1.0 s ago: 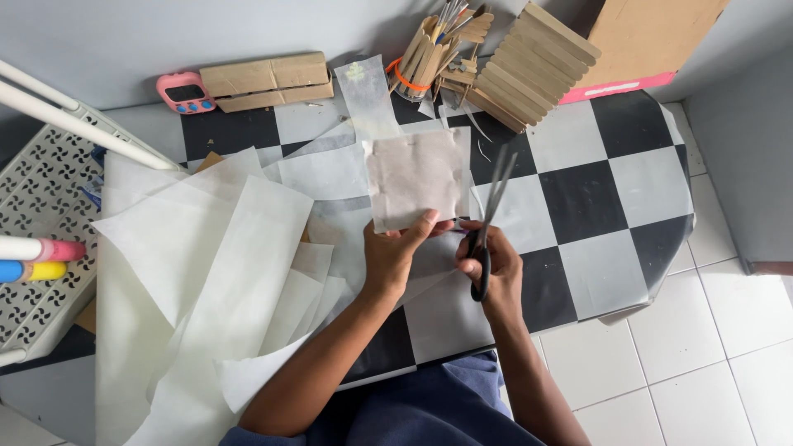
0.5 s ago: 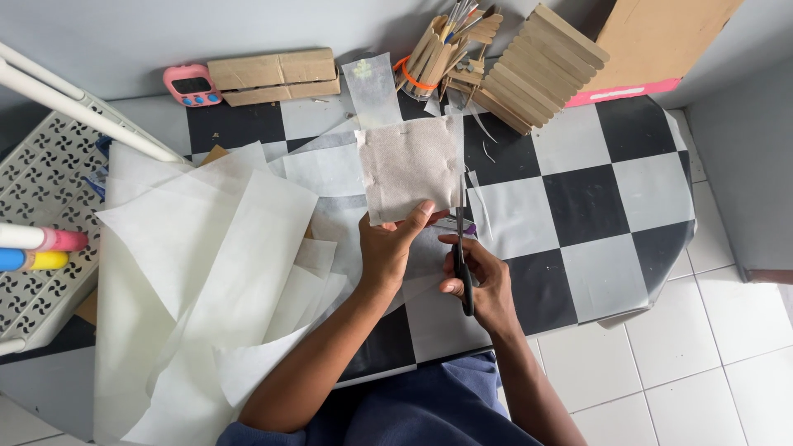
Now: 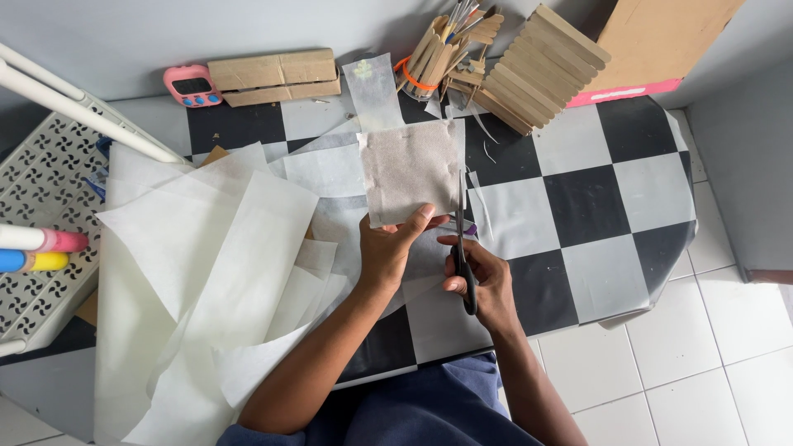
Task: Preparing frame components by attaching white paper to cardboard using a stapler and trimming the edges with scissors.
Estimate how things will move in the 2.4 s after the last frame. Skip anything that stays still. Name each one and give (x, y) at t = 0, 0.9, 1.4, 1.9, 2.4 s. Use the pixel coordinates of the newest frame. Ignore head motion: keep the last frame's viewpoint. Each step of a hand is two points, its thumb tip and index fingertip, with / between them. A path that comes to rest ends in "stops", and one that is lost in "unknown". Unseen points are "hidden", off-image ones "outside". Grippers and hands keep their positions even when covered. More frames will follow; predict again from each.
paper-covered cardboard square: (411, 171) (410, 172) (421, 178) (433, 189) (444, 195)
black-handled scissors: (461, 243) (460, 240) (464, 235) (473, 227) (485, 221)
left hand: (435, 218)/(426, 202) (433, 217)/(426, 199) (437, 229)/(431, 211) (451, 233)/(447, 217) (460, 239)/(455, 226)
right hand: (438, 285)/(443, 240) (440, 285)/(441, 245) (443, 277)/(445, 241) (450, 268)/(453, 242) (461, 258)/(466, 234)

